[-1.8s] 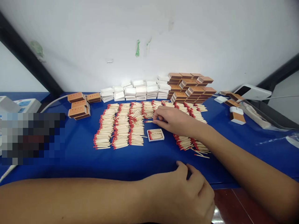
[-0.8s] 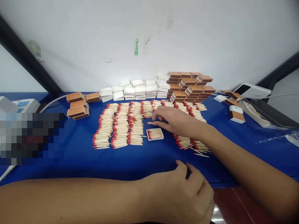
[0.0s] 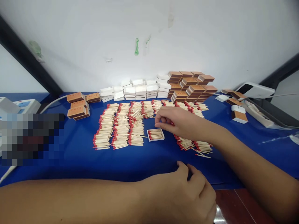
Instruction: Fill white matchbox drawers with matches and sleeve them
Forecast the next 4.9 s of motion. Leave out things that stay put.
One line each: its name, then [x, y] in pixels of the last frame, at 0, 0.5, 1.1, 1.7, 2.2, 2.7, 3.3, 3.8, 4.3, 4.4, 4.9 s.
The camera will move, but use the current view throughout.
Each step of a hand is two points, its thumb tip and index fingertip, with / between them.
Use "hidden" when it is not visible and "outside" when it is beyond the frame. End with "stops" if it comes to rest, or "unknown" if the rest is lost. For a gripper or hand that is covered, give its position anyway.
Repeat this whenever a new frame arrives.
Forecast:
red-tipped match: hidden [150, 117] [152, 119] [153, 122] [153, 124] [155, 131] hidden hidden hidden hidden hidden
red-tipped match: hidden hidden hidden hidden hidden hidden [160, 113] [159, 115] [157, 130] stops
right hand: [157, 124]/[159, 126] [154, 116]/[156, 119] [155, 119]/[157, 120] [155, 119]/[158, 122] [154, 122]/[158, 124] [156, 131]/[161, 133] [164, 112]/[165, 115] [160, 113]/[162, 116] [157, 127]/[163, 130] stops

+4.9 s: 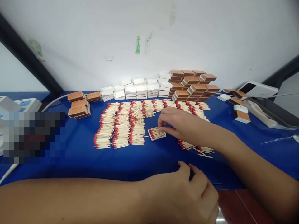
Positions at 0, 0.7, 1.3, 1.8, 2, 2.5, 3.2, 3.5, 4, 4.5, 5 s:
white matchbox drawer with matches: [157, 133] [157, 134] [156, 134] [155, 133] [156, 132] [157, 132] [155, 133] [156, 133] [145, 108] [147, 111] [149, 111]
brown matchbox sleeve: [198, 88] [198, 88] [198, 88] [198, 88] [198, 88] [198, 88] [197, 86] [205, 79] [163, 120] [163, 116] [164, 110]
left hand: [212, 210]/[210, 189] [213, 209]/[210, 189] [210, 206]/[209, 189] [209, 201]/[211, 187] [212, 204]/[218, 194] [162, 136]/[156, 121] [154, 140]/[149, 128] [153, 139]/[149, 132] [142, 109]/[136, 105] [145, 115]/[140, 110] [147, 117]/[144, 109]
right hand: [159, 128]/[163, 131] [155, 129]/[157, 129] [154, 131]/[158, 131] [154, 130]/[157, 129] [156, 141]/[157, 129] [189, 92]/[188, 90] [198, 88]/[196, 86] [200, 80]/[198, 81] [164, 124]/[165, 122] [164, 124]/[165, 116] [164, 117]/[163, 107]

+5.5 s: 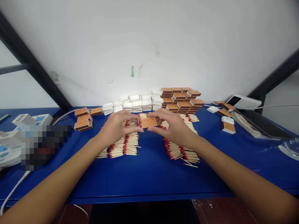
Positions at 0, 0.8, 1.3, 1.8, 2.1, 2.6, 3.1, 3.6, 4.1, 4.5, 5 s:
brown matchbox sleeve: [149, 123] [145, 123] [87, 114] [95, 112] stops
left hand: [144, 131]/[141, 121] [143, 130]/[141, 122] [90, 116]/[88, 112] [97, 119]/[95, 108] [98, 118]/[98, 105] unknown
right hand: [149, 129]/[146, 118] [149, 127]/[141, 114] [155, 119]/[150, 114] [154, 121]/[149, 118] [154, 122]/[149, 119] [154, 121]/[149, 121] stops

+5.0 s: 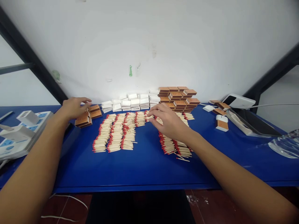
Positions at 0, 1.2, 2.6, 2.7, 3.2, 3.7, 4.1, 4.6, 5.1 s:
left hand: [89, 103]/[89, 103] [84, 104]/[80, 109] [87, 106]/[81, 108] [89, 108]/[81, 108] [88, 106]/[84, 103] [101, 110]/[97, 108] [102, 115]/[97, 107] [100, 116]/[96, 105] [99, 117]/[96, 105]

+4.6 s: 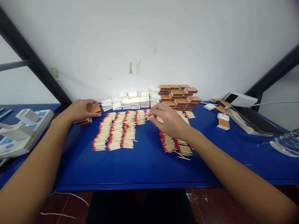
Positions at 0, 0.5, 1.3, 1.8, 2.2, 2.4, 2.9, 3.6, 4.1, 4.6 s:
empty white matchbox drawer: [107, 101] [107, 101] [106, 107] [108, 108] [107, 105] [101, 103] [107, 103] [149, 126] stops
left hand: [100, 114]/[96, 104] [99, 115]/[96, 103] [104, 115]/[102, 106] [108, 113]/[106, 105] [107, 109]/[104, 104] [101, 108]/[96, 104] [108, 108]/[104, 104] [99, 103]/[98, 102] unknown
right hand: [152, 117]/[148, 120] [151, 118]/[148, 120] [151, 118]/[148, 120] [151, 117]/[148, 120] [152, 117]/[149, 119] [152, 117]/[149, 119] [148, 117]/[146, 114] [149, 121]/[147, 121] [151, 119]/[149, 120] [151, 119]/[150, 121]

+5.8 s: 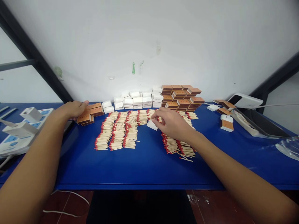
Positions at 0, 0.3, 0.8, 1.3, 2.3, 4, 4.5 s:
left hand: [92, 103]/[82, 114] [95, 104]/[86, 108] [99, 116]/[98, 103] [100, 116]/[99, 103] [82, 86]/[84, 95] [87, 87]/[83, 94] unknown

